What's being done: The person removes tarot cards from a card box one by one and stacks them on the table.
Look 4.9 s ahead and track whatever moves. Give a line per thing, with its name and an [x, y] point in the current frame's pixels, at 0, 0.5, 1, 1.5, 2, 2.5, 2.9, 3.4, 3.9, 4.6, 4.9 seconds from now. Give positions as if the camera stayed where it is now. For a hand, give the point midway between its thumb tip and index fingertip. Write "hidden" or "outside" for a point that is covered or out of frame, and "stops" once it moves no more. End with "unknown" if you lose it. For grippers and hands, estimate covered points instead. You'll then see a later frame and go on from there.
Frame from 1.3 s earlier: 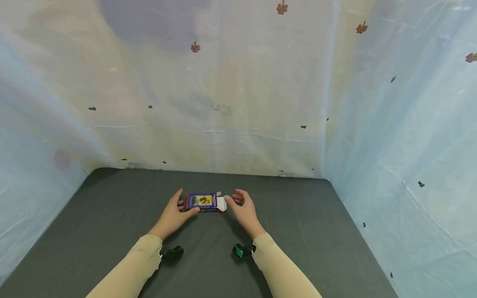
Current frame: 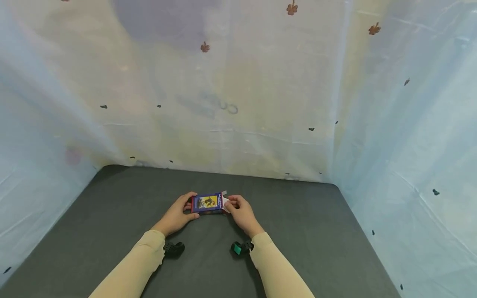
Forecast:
blue tarot card with orange wheel: hidden hidden hidden [226, 202] [228, 204] [228, 205] [228, 205] [227, 206] [232, 209] [232, 211] [237, 214]
right hand: [223, 201] [221, 205] [222, 204] [224, 205] [227, 206] [229, 200] [228, 201] [226, 202] [236, 206] [234, 209] [240, 213]

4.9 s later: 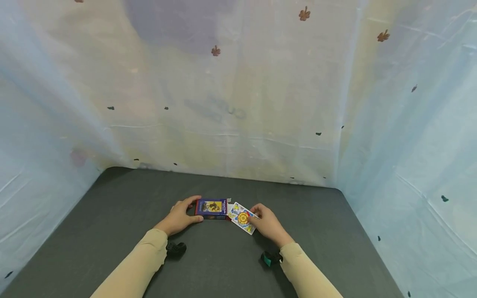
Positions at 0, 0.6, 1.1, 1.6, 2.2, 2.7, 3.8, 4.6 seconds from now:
blue tarot card with orange wheel: [243, 218] [275, 215] stops
right hand: [246, 217] [279, 218] [281, 216] [279, 217] [279, 217] [279, 218] [241, 207] [228, 211]

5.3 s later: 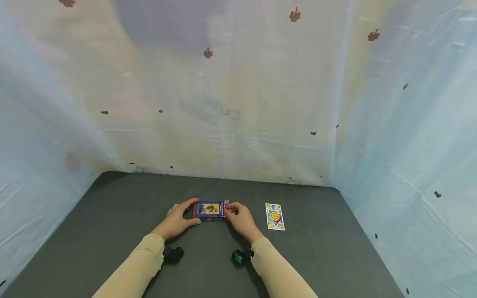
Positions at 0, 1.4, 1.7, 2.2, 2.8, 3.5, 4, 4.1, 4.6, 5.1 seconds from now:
yellow tarot card with a figure: hidden hidden hidden hidden [229, 211] [229, 209] [230, 209] [231, 210] [239, 208] [244, 208]
right hand: [221, 210] [222, 215] [222, 215] [225, 214] [226, 219] [225, 217] [227, 215] [229, 215] [246, 209] [254, 207]

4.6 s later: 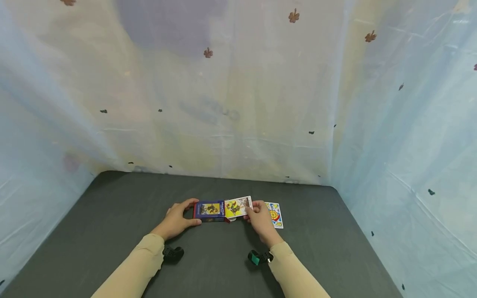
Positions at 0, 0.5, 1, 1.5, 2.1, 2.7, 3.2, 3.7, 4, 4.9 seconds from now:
yellow tarot card with a figure: [238, 207] [243, 207] [242, 210] [251, 213] [271, 212] [281, 212] [276, 211] stops
right hand: [245, 207] [253, 205] [251, 207] [255, 209] [277, 212] [283, 213] [278, 214] stops

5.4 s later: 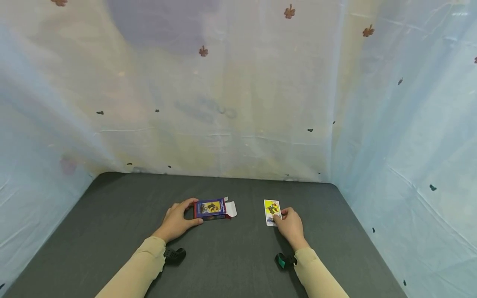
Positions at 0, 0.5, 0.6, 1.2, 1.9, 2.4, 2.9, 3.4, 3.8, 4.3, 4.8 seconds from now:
right hand: [276, 216] [277, 215] [278, 215] [273, 212] [264, 214] [264, 215] [260, 209] [236, 209] [229, 212] [225, 214] [224, 219]

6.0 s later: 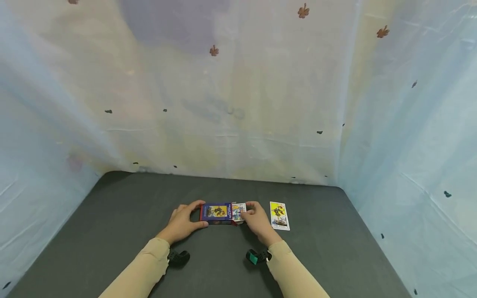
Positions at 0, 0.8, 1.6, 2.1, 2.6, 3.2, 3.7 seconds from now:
gray and white tarot card: [238, 212] [241, 213] [246, 217] [246, 222] [246, 224] [274, 211] [280, 214]
right hand: [240, 209] [239, 209] [245, 217] [246, 221] [247, 222] [274, 213] [282, 217]

